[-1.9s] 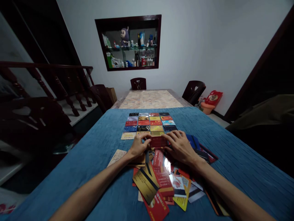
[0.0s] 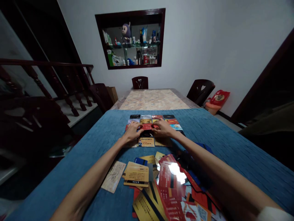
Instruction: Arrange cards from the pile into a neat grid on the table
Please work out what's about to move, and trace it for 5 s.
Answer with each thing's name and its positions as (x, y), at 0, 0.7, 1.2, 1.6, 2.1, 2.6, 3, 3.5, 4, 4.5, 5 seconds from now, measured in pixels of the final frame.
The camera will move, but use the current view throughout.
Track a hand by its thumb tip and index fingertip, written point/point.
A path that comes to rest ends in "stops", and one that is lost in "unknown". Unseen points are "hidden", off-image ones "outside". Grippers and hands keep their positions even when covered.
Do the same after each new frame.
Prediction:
dark blue card: hidden hidden hidden hidden hidden hidden hidden (189, 160) (197, 157) (193, 156) (192, 153)
left hand: (143, 130)/(143, 128) (143, 129)/(143, 128) (142, 128)/(144, 128) (142, 128)/(144, 129) (142, 128)/(144, 129) (143, 127)/(144, 128) (147, 129)/(150, 129) (166, 144)/(170, 143) (194, 161)/(191, 162) (189, 159)/(187, 160) (190, 161)/(186, 158)
right hand: (153, 129)/(152, 128) (152, 128)/(151, 128) (151, 128)/(151, 128) (151, 129)/(152, 128) (152, 128)/(152, 128) (153, 128)/(153, 127) (164, 130)/(162, 129) (186, 141)/(181, 139) (207, 156)/(188, 147) (204, 156)/(191, 149) (199, 154)/(192, 150)

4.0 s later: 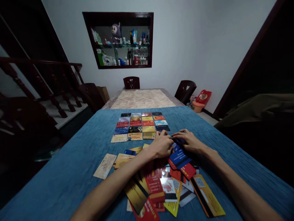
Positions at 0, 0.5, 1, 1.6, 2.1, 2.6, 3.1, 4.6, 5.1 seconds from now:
dark blue card: (177, 145) (174, 145) (173, 143) (170, 137) (169, 136) (169, 136) (165, 131) (172, 138) (169, 137)
left hand: (173, 148)/(171, 149) (170, 147)/(169, 149) (171, 149)/(168, 147) (162, 139)/(165, 142) (161, 137)/(164, 136) (163, 137)/(166, 136) (161, 133)/(164, 131) (165, 140)/(169, 130) (165, 141)/(165, 130)
right hand: (185, 145)/(171, 139) (182, 145)/(173, 140) (178, 143)/(173, 141) (178, 137)/(172, 136) (179, 135)/(173, 133) (177, 135)/(171, 132) (175, 135)/(172, 130) (177, 133)/(173, 134) (176, 135)/(172, 132)

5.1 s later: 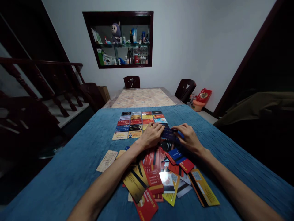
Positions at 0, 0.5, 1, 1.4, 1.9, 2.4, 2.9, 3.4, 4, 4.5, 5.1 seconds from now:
dark blue card: (169, 134) (164, 131) (159, 132) (142, 129) (121, 127) (121, 127) (121, 129) (121, 129) (121, 129) (121, 129) (118, 130)
left hand: (164, 138)/(165, 128) (157, 134)/(160, 128) (152, 136)/(156, 128) (136, 133)/(141, 125) (118, 130)/(120, 125) (117, 131)/(119, 128) (117, 132)/(120, 129) (117, 132)/(120, 130) (118, 132)/(120, 130) (117, 131)/(119, 128) (117, 136)/(121, 133)
right hand: (175, 132)/(171, 129) (170, 137)/(169, 127) (164, 138)/(164, 128) (149, 135)/(146, 124) (129, 130)/(128, 125) (127, 131)/(126, 126) (127, 131)/(126, 127) (127, 131)/(126, 129) (126, 132)/(126, 128) (129, 131)/(127, 128) (132, 135)/(129, 133)

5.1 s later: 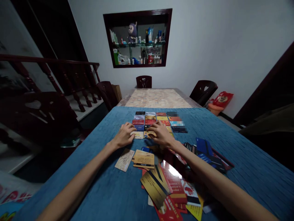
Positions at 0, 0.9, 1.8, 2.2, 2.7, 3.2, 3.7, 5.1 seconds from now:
cream card: (124, 160) (129, 157) (132, 149) (132, 145) (131, 144) (131, 142) (133, 135) (136, 135)
left hand: (134, 134)/(137, 132) (128, 164)/(127, 156) (127, 152)/(129, 153) (129, 144)/(129, 147) (127, 141)/(129, 143) (128, 138)/(131, 138) (128, 139)/(131, 129) (131, 137)/(132, 136)
right hand: (149, 134)/(146, 133) (132, 154)/(131, 153) (136, 149)/(135, 149) (139, 145)/(134, 140) (139, 147)/(133, 137) (139, 145)/(136, 136) (139, 142)/(138, 133) (140, 139)/(141, 137)

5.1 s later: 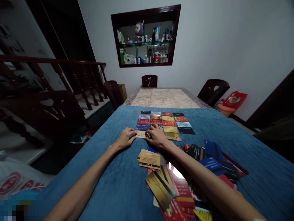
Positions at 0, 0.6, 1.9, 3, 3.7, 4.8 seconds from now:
blue card with black stripe: (211, 165) (211, 165) hidden (212, 167) (215, 166) (201, 152)
left hand: (136, 136)/(138, 135) (136, 136)/(137, 135) (166, 144)/(166, 145) (211, 177)/(202, 168) (207, 175)/(199, 170) (189, 150)/(198, 146)
right hand: (145, 138)/(146, 136) (145, 136)/(147, 135) (194, 143)/(191, 141) (221, 172)/(207, 159) (222, 174)/(206, 160) (211, 155)/(202, 146)

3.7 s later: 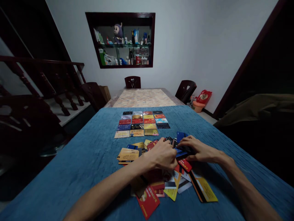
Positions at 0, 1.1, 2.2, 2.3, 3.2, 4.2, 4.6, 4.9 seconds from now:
blue card with black stripe: (181, 153) (172, 143) (170, 137) (169, 137) (146, 135) (124, 127) stops
left hand: (175, 161)/(170, 158) (162, 143)/(170, 138) (160, 139)/(166, 132) (160, 140)/(167, 132) (137, 139)/(143, 131) (119, 130)/(121, 126) (119, 131)/(122, 128) (119, 132)/(122, 129)
right hand: (187, 158)/(176, 149) (180, 145)/(173, 138) (175, 142)/(173, 132) (175, 142)/(172, 131) (151, 139)/(149, 130) (130, 130)/(128, 125) (129, 131)/(128, 127) (129, 131)/(128, 128)

